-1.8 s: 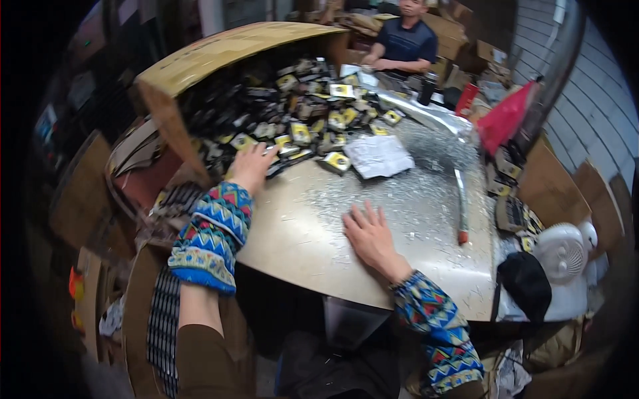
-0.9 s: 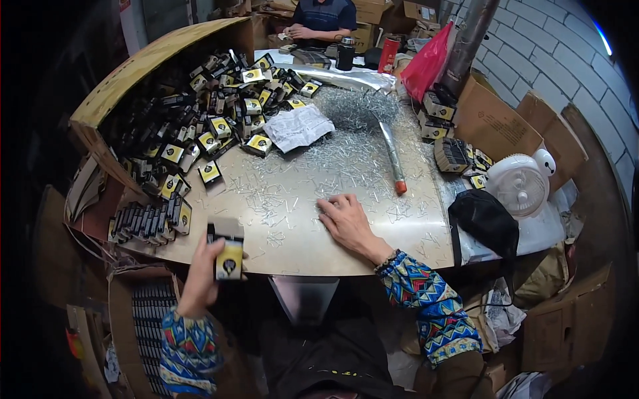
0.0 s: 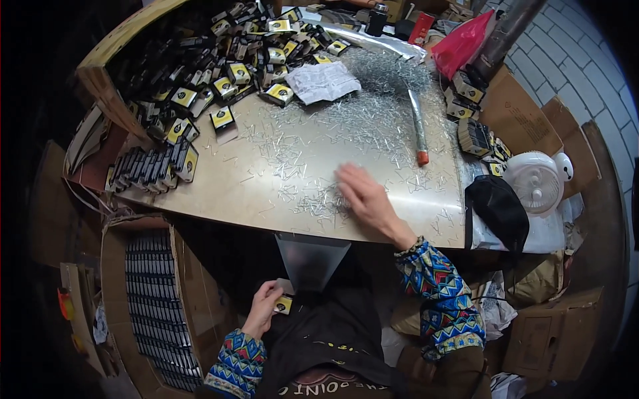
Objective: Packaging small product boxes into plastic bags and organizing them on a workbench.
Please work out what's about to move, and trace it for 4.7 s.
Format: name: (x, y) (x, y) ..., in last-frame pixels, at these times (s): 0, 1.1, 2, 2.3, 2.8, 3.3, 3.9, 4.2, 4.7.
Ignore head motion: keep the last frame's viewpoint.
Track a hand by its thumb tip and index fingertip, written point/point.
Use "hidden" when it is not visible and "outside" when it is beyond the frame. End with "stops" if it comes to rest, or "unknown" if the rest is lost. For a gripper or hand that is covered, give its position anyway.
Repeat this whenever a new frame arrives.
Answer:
small black and yellow box: (283, 302) (303, 303) (298, 279) (298, 275) (305, 267) (302, 264) (301, 264) (296, 263) (340, 203)
left hand: (279, 288)/(281, 283) (318, 309)/(297, 289) (314, 287)/(291, 258) (315, 277)/(290, 249) (315, 270)/(301, 240) (319, 273)/(288, 238) (312, 268)/(293, 247) (308, 266)/(291, 253) (311, 223)/(294, 195)
right hand: (337, 191)/(334, 171) (315, 304)/(302, 288) (309, 267)/(309, 260) (310, 272)/(307, 257) (310, 270)/(311, 246) (313, 269)/(315, 249) (309, 263)/(307, 250) (307, 266)/(304, 256) (360, 205)/(359, 188)

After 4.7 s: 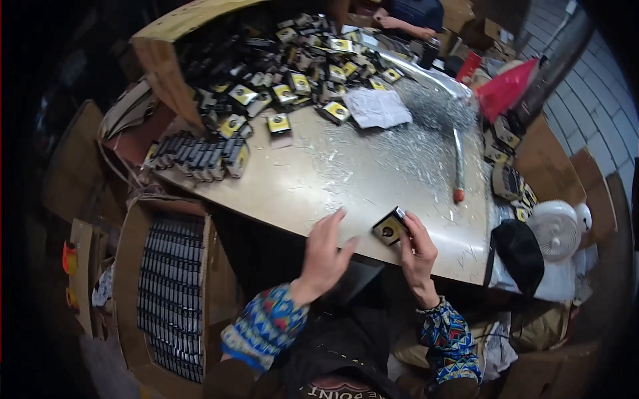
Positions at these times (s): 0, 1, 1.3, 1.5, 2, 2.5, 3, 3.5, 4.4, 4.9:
small black and yellow box: (389, 227) (276, 169) (254, 158) stops
small black and yellow box: (279, 125) (304, 134) (296, 220) (286, 270) (323, 316) (325, 321) (326, 308) (331, 294) (341, 281) (336, 279)
left hand: (353, 241)/(343, 212) (298, 148)/(297, 131) (292, 197)/(299, 197) (274, 255)/(285, 249) (323, 306)/(326, 300) (325, 310)/(326, 302) (336, 320)/(321, 302) (340, 308)/(321, 272) (349, 290)/(333, 263) (345, 289)/(328, 252)
right hand: (400, 232)/(402, 217) (403, 210)/(407, 195) (395, 215)/(401, 199) (384, 222)/(384, 205) (360, 211)/(371, 184) (360, 262)/(361, 242) (332, 318)/(327, 307) (346, 289)/(346, 284) (351, 273)/(356, 261) (343, 285)/(344, 266)

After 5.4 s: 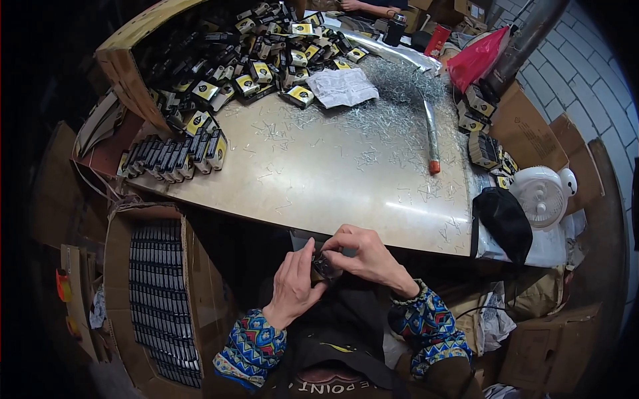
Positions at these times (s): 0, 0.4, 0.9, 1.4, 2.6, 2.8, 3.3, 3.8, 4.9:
small black and yellow box: (321, 264) (314, 262) (311, 260) (320, 258) (314, 258) (318, 258) (312, 254) (313, 261) (320, 258)
left hand: (320, 278)/(310, 238) (326, 274)/(306, 240) (332, 270)/(302, 236) (328, 269)/(303, 230) (326, 271)/(303, 241) (331, 272)/(308, 239) (326, 266)/(298, 233) (328, 267)/(302, 241) (337, 266)/(312, 244)
right hand: (329, 255)/(326, 247) (327, 253)/(328, 248) (320, 264)/(323, 230) (337, 248)/(335, 238) (338, 242)/(336, 241) (330, 246)/(329, 243) (327, 255)/(325, 242) (320, 264)/(317, 249) (329, 260)/(324, 249)

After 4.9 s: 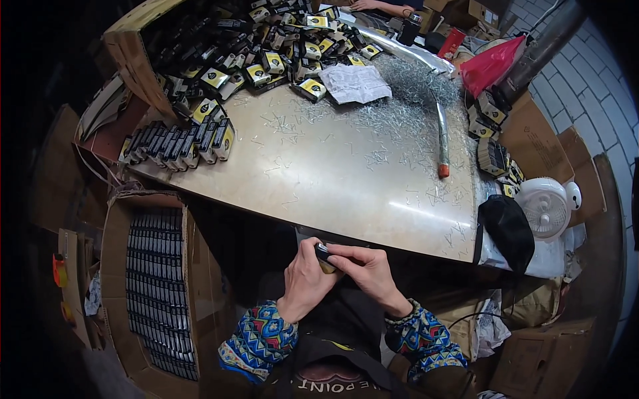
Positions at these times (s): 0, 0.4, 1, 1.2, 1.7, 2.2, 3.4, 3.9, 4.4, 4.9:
small black and yellow box: (326, 258) (318, 257) (381, 194) (338, 188) hidden hidden (237, 132) stops
small black and yellow box: (312, 89) (312, 89) (312, 89) (312, 89) (312, 91) (314, 113) (311, 304) (315, 299) (307, 289) (315, 273)
left hand: (341, 265)/(316, 243) (329, 261)/(309, 244) (325, 233)/(317, 207) (330, 192)/(325, 169) (304, 94)/(307, 81) (302, 128)/(312, 94) (310, 293)/(307, 284) (326, 308)/(308, 284) (314, 302)/(294, 270) (322, 279)/(304, 251)
right hand: (333, 260)/(328, 248) (324, 261)/(324, 248) (394, 201)/(394, 182) (352, 198)/(352, 177) (366, 167)/(367, 151) (365, 175)/(370, 154) (300, 241)/(307, 213) (330, 281)/(320, 271) (321, 289)/(316, 282) (319, 268)/(322, 252)

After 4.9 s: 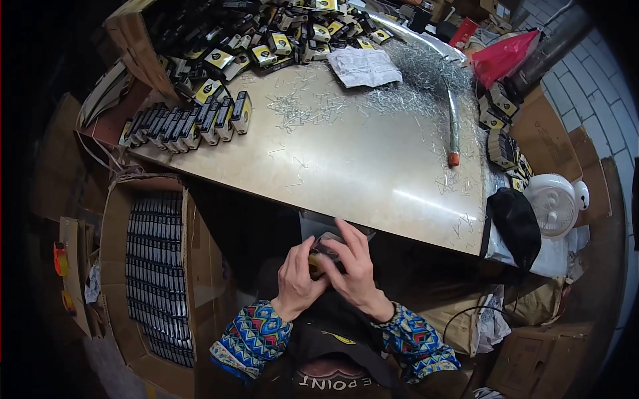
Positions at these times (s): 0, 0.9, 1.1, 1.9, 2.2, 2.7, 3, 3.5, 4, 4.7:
small black and yellow box: (319, 259) (314, 252) (317, 256) (320, 257) (318, 253) (317, 253) (379, 189) (244, 106) hidden hidden
small black and yellow box: (208, 91) (208, 91) (208, 91) (208, 91) (208, 91) (208, 91) (208, 91) (208, 91) (195, 93) (334, 163)
left hand: (327, 266)/(309, 235) (331, 264)/(305, 227) (332, 265)/(310, 231) (331, 262)/(312, 229) (327, 263)/(308, 228) (325, 258)/(310, 234) (334, 225)/(312, 192) (261, 127)/(245, 104) (214, 96)/(206, 80) (327, 180)/(324, 144)
right hand: (324, 255)/(328, 238) (337, 249)/(339, 239) (328, 258)/(330, 243) (330, 256)/(331, 239) (328, 255)/(326, 243) (326, 258)/(327, 249) (394, 193)/(392, 180) (262, 90)/(257, 100) (343, 141)/(344, 124) (402, 174)/(414, 156)

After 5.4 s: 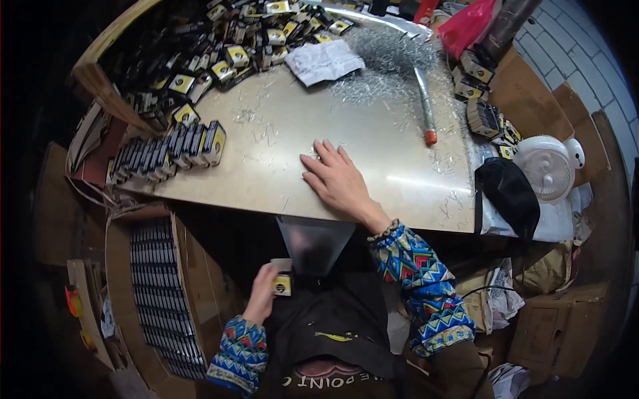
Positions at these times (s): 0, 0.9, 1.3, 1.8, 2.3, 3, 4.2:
small black and yellow box: (282, 282) (306, 282) (300, 294) (301, 261) (304, 262) (302, 259) (298, 258)
left hand: (275, 268)/(279, 264) (324, 291)/(299, 270) (309, 301)/(292, 275) (314, 275)/(287, 240) (318, 267)/(295, 241) (320, 266)/(290, 232) (315, 266)/(281, 229)
right hand: (311, 175)/(309, 156) (321, 291)/(307, 278) (312, 296)/(303, 284) (321, 252)/(320, 243) (309, 249)/(310, 241) (307, 252)/(308, 240) (312, 263)/(309, 247)

